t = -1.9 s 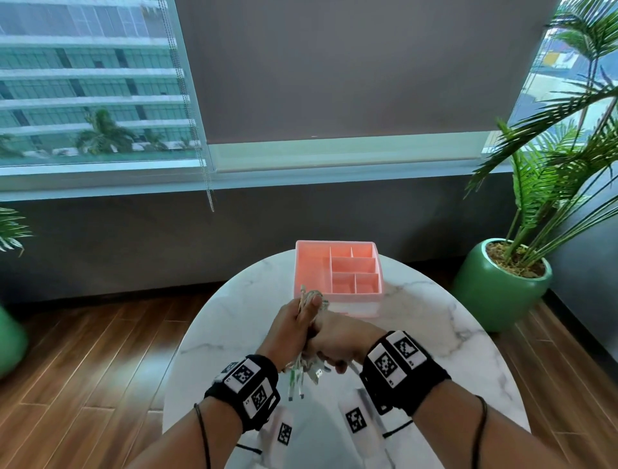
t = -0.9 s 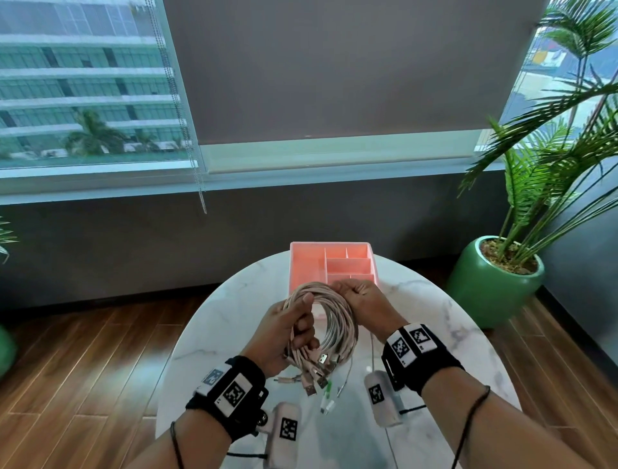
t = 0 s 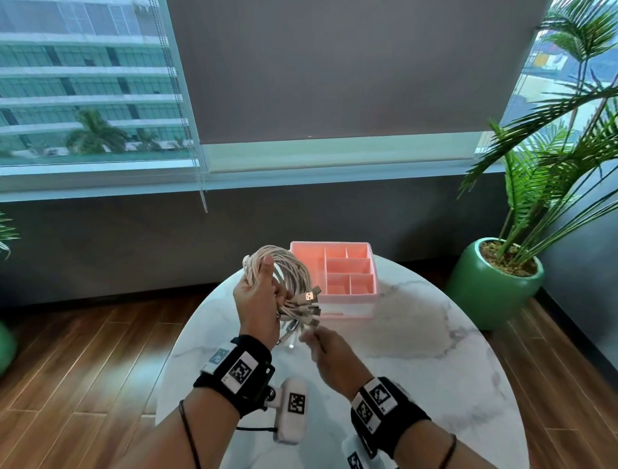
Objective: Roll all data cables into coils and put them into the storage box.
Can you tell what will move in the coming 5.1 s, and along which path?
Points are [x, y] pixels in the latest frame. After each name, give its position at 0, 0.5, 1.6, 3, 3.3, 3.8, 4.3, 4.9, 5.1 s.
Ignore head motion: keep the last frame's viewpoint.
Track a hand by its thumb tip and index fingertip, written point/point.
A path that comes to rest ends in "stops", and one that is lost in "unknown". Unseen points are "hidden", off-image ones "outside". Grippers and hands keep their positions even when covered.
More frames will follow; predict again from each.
bundle of white data cables: [282, 285] [282, 299] [322, 350] [316, 338] [320, 345] [321, 344] [310, 322] [283, 307] [280, 309]
left hand: [269, 256]/[267, 282] [292, 279]/[291, 288] [321, 314]/[304, 328] [316, 315]/[304, 326] [316, 319]/[307, 330] [315, 316]/[311, 327] [291, 292]/[286, 308] [268, 279]/[268, 296] [276, 281]/[281, 300]
right hand: [307, 332]/[301, 345] [292, 346]/[300, 352] [313, 299]/[322, 301] [328, 294]/[331, 300] [317, 290]/[317, 290] [313, 299]/[318, 301] [342, 288]/[336, 297] [310, 357]/[309, 365] [311, 365]/[310, 368]

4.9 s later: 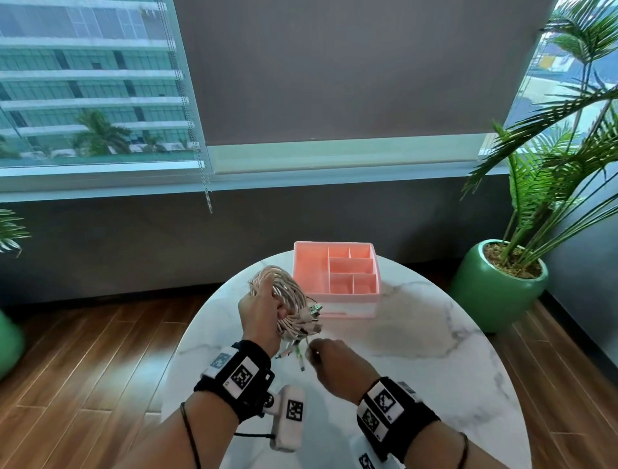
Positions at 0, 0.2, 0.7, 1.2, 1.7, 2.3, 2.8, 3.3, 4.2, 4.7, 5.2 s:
bundle of white data cables: [287, 305] [284, 306] [321, 350] [322, 336] [319, 334] [315, 322] [305, 308] [310, 301] [306, 297] [313, 294] [337, 285]
left hand: [272, 277]/[272, 293] [280, 279]/[285, 297] [294, 288]/[311, 328] [313, 302]/[302, 317] [315, 308]/[312, 319] [303, 295]/[306, 303] [294, 284]/[291, 291] [295, 277]/[289, 287] [289, 285]/[294, 297] [297, 288]/[305, 302] [337, 293]/[338, 298]
right hand: [313, 354]/[312, 362] [314, 361]/[313, 365] [315, 300]/[314, 302] [322, 295]/[313, 292] [324, 313]/[317, 304] [320, 305]/[320, 309] [340, 301]/[326, 304] [337, 306]/[329, 311] [322, 303]/[318, 311] [310, 323]/[320, 305] [350, 285]/[349, 278]

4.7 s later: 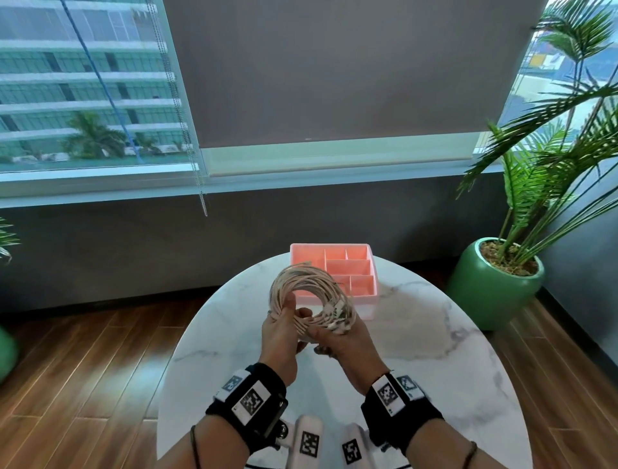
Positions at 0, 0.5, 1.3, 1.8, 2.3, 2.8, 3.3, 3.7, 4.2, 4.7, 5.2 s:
bundle of white data cables: [309, 298] [333, 288] [320, 350] [320, 369] [325, 368] [363, 343] [366, 352] [362, 352] [356, 353] [374, 347] [382, 356]
clear plastic drawer: [361, 309] [361, 309] [361, 309] [361, 309] [361, 309] [361, 309] [361, 309] [361, 309] [361, 309] [343, 299] [338, 309]
left hand: [294, 293]/[302, 306] [333, 297]/[335, 301] [321, 342]/[315, 346] [304, 353]/[308, 352] [317, 356]/[317, 350] [294, 311]/[291, 311] [304, 302]/[292, 303] [298, 303]/[289, 307] [289, 306]/[289, 304] [335, 304]/[336, 315] [334, 312]/[337, 317]
right hand: [307, 328]/[317, 309] [347, 288]/[345, 281] [329, 351]/[321, 336] [325, 365]/[324, 353] [332, 362]/[330, 358] [371, 347]/[371, 338] [374, 355]/[371, 347] [370, 353]/[368, 347] [364, 356]/[364, 349] [381, 351]/[382, 342] [390, 359]/[389, 352]

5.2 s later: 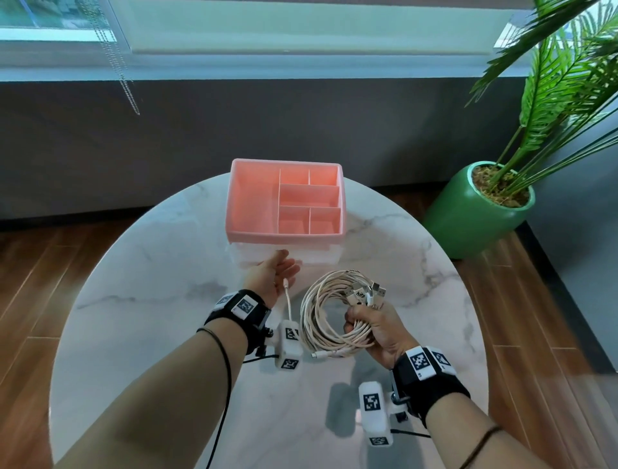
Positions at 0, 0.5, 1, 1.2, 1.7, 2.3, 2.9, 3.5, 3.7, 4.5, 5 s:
bundle of white data cables: [338, 311] [350, 300] [321, 238] [307, 238] [296, 260] [290, 271] [289, 274] [286, 271] stops
clear plastic drawer: [285, 254] [282, 271] [283, 279] stops
left hand: [286, 253]/[290, 259] [285, 292]/[289, 295] [278, 312]/[286, 315] [255, 310]/[273, 319] [262, 252]/[253, 239] [265, 254]/[267, 257] [279, 243]/[278, 242] [264, 249]/[270, 250] [294, 278]/[269, 255] [280, 298]/[274, 290] [276, 300]/[275, 299]
right hand: [347, 315]/[348, 306] [357, 305]/[355, 294] [325, 244]/[331, 235] [309, 241]/[318, 233] [305, 262]/[306, 254] [291, 274]/[297, 277] [286, 270]/[297, 277] [293, 263]/[300, 260] [286, 263]/[308, 256] [300, 275]/[308, 254] [292, 281]/[304, 255]

